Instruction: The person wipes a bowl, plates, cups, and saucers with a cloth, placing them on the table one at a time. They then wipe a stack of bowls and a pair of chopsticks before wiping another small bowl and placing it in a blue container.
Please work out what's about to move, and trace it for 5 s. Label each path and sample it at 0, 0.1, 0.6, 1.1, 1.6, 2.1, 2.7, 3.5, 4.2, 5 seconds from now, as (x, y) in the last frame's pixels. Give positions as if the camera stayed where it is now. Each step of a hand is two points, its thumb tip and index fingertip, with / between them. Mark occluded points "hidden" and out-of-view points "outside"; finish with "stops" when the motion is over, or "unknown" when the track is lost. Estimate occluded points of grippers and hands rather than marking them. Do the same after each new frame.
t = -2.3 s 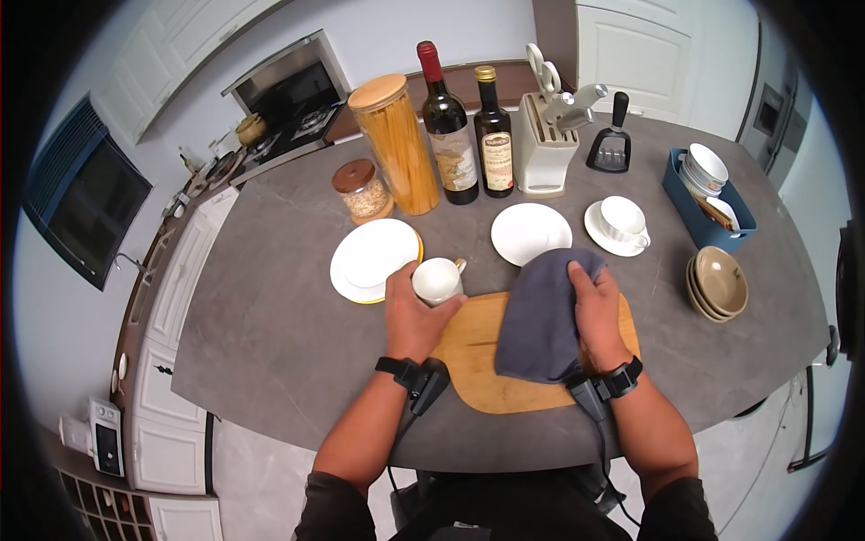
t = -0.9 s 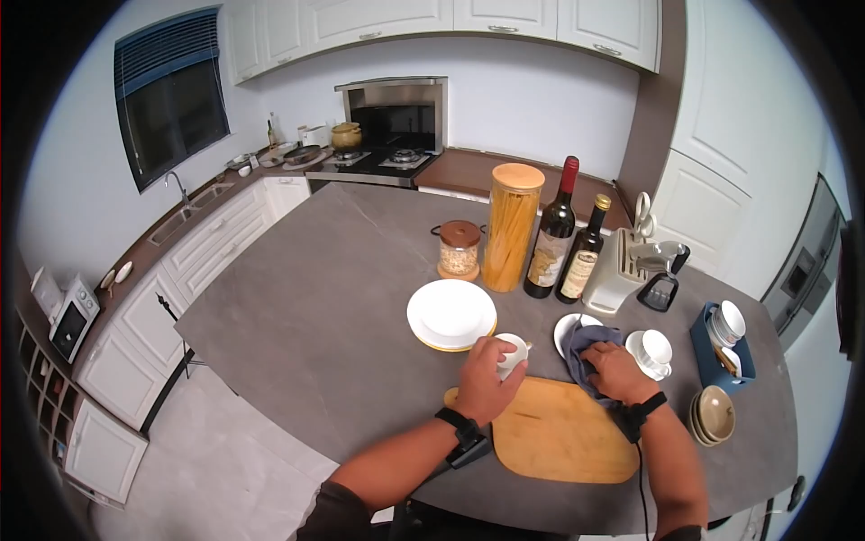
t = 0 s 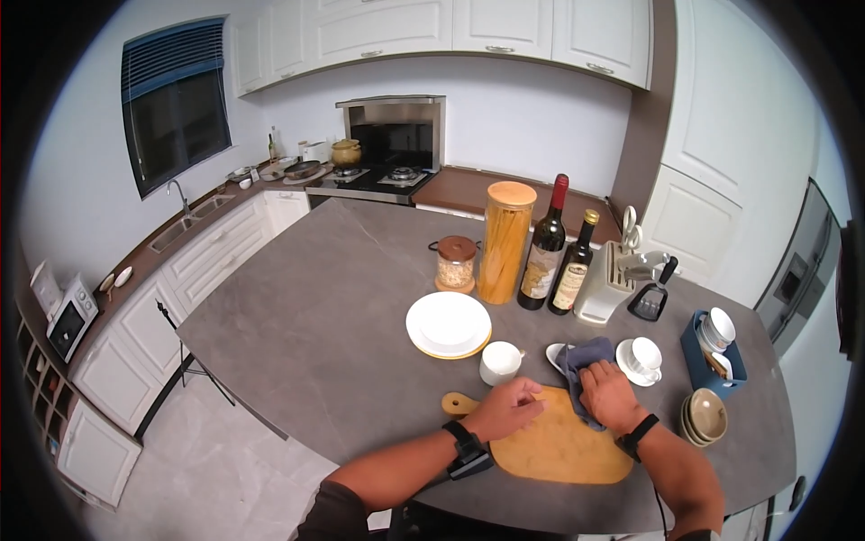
dark gray cloth: (581, 368) (578, 375) (568, 392) (568, 391) (564, 394) (564, 396) stops
large white saucer: (565, 357) (559, 366) (533, 389) (531, 389) (533, 402) (527, 396) (530, 397) (523, 406) (525, 395) (522, 399)
left hand: (544, 403)/(539, 394) (546, 403)/(538, 400) (547, 395)/(551, 383) (546, 397)/(549, 374) (555, 407)/(555, 381) (541, 382)/(543, 388) (546, 383)/(550, 390) (538, 379)/(542, 393) (542, 383)/(547, 384) (535, 382)/(541, 380)
right hand: (587, 394)/(585, 379) (586, 404)/(583, 386) (578, 433)/(569, 417) (576, 397)/(597, 370) (569, 394)/(586, 380) (578, 391)/(580, 377) (577, 394)/(576, 377) stops

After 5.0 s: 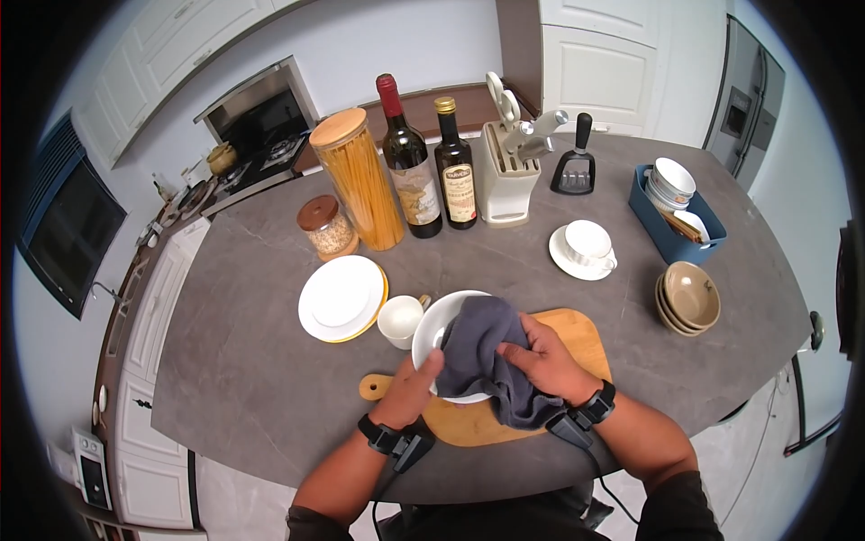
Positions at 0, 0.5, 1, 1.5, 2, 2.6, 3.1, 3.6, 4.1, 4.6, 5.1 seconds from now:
dark gray cloth: (484, 353) (484, 354) (485, 354) (487, 358) (482, 359) (499, 334) (463, 372) (523, 329) (527, 420) (521, 400) (487, 312)
large white saucer: (457, 345) (457, 342) (458, 338) (460, 338) (455, 337) (464, 342) (468, 332) (451, 331) (482, 358) (468, 344) (502, 385)
left hand: (433, 346)/(450, 333) (449, 358)/(455, 332) (447, 355)/(457, 336) (448, 356)/(458, 338) (435, 345)/(451, 335) (446, 349)/(457, 336) (449, 351)/(462, 335) (416, 332)/(436, 320) (445, 347)/(468, 352) (430, 334)/(449, 336) (469, 361)/(474, 364)
right hand: (501, 347)/(491, 319) (500, 348)/(491, 318) (500, 347)/(490, 319) (501, 348)/(490, 319) (499, 351)/(488, 321) (518, 320)/(531, 279) (473, 403)/(458, 365) (516, 338)/(516, 315) (508, 351)/(486, 339) (508, 354)/(485, 356) (522, 343)/(498, 341)

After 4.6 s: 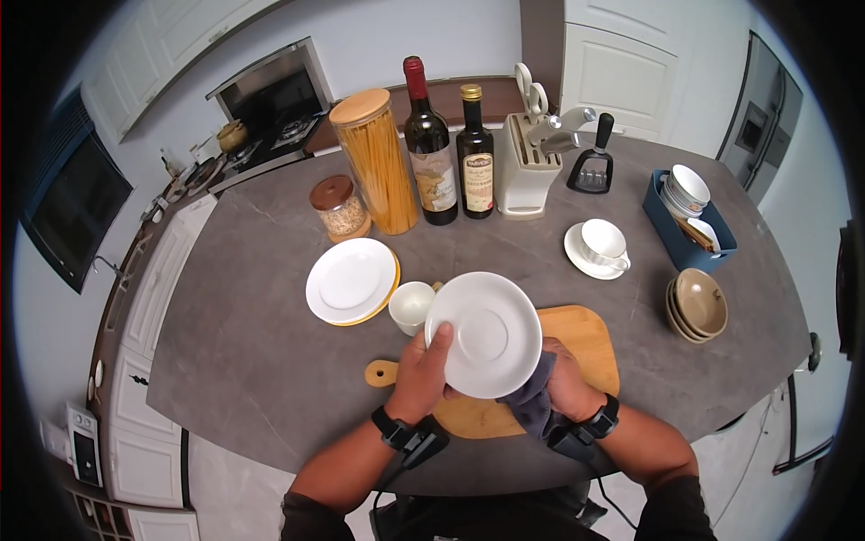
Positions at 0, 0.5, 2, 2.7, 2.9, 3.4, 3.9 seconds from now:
dark gray cloth: (532, 395) (504, 303) (536, 350) (529, 363) (533, 364) (526, 368) (512, 385)
large white saucer: (482, 334) (513, 377) (482, 341) (482, 332) (484, 339) (481, 329) (473, 327)
left hand: (446, 322)/(463, 325) (485, 352)/(487, 356) (449, 331)/(461, 324) (448, 330)/(459, 319) (445, 330)/(455, 313) (442, 328)/(454, 315) (437, 327)/(455, 314)
right hand: (523, 347)/(498, 348) (538, 337)/(513, 333) (520, 332)/(505, 322) (518, 339)/(502, 334) (520, 338)/(505, 335) (513, 346)/(497, 343) (489, 396)/(478, 370)

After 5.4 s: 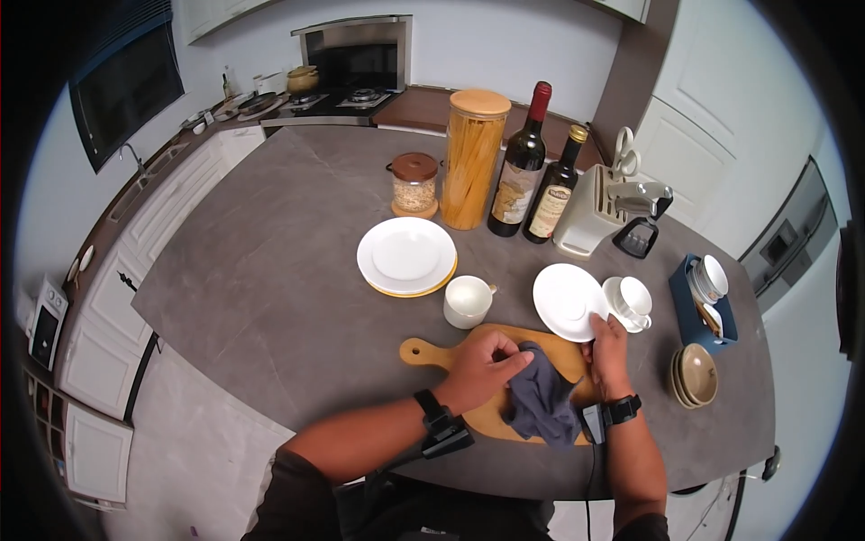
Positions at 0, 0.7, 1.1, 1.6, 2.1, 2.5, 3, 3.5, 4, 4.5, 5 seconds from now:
white cup with gold handle: (468, 302) (468, 302) (468, 302) (466, 303) (487, 282) (538, 267) stops
large white saucer: (570, 302) (541, 280) stops
white ribbed teacup: (632, 299) (632, 299) (632, 299) (632, 299) (632, 299) (632, 299) (632, 299) (632, 299) (631, 298) (600, 293) (501, 321)
left hand: (529, 357)/(515, 358) (528, 359)/(515, 360) (528, 360)/(515, 360) (528, 361)/(516, 359) (528, 362)/(515, 362) (529, 362)/(515, 362) (529, 363)/(516, 362) (530, 362)/(518, 364) (529, 364)/(519, 355) (522, 352)/(509, 327) (504, 328)/(497, 296)
right hand: (595, 314)/(586, 315) (562, 290)/(563, 300) (568, 288)/(583, 276) (494, 302)/(488, 290) (516, 294)/(516, 292) (560, 280)/(562, 283) (562, 285)/(564, 279) (653, 288)/(661, 281) (641, 322)/(643, 327) (624, 327)/(616, 332) (532, 365)/(531, 358)

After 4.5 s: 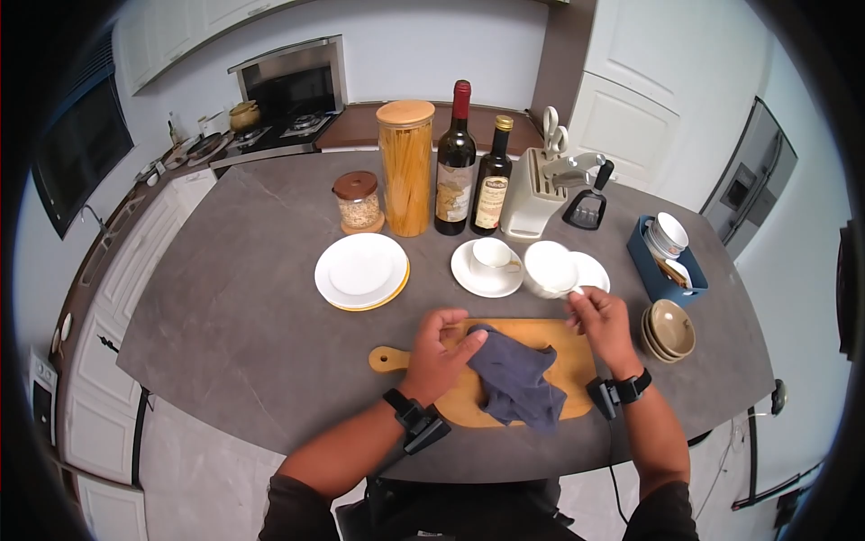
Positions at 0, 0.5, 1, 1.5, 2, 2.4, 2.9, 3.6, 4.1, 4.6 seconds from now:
dark gray cloth: (516, 379) (516, 379) (514, 380) (499, 342) (526, 341) stops
white ribbed teacup: (550, 269) (456, 313) (452, 312) (465, 342) (462, 334) (460, 332) (463, 340) stops
left hand: (481, 339)/(464, 318) (456, 319)/(446, 291) (452, 313)/(446, 288) (449, 316)/(476, 308) (470, 321)/(476, 310) (466, 315)/(472, 307) (468, 318)/(477, 316) (471, 316)/(479, 315) (471, 316)/(475, 312) (464, 318)/(473, 311)
right hand: (578, 296)/(572, 303) (491, 349)/(490, 343) (537, 363)/(557, 369) (488, 347)/(493, 336) (462, 391)/(466, 345) (462, 401)/(459, 355) (463, 401)/(460, 350) (460, 388)/(467, 344) (464, 397)/(462, 349) (490, 357)/(493, 350)

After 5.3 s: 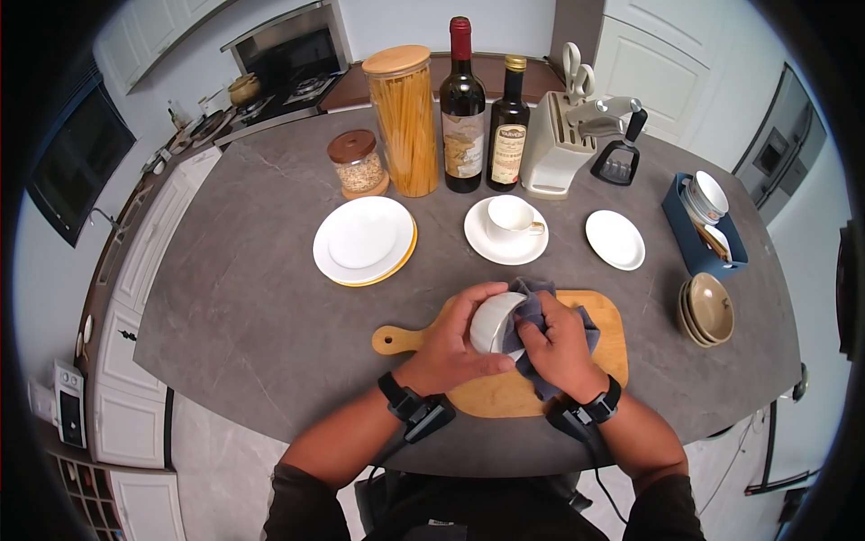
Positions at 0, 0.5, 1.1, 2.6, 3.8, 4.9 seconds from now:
white ribbed teacup: (497, 325) (500, 342) (504, 322) (503, 336) (503, 342) (511, 334)
left hand: (509, 361)/(501, 285) (510, 357)/(508, 307) (514, 361)/(505, 287) (518, 356)/(511, 292) stops

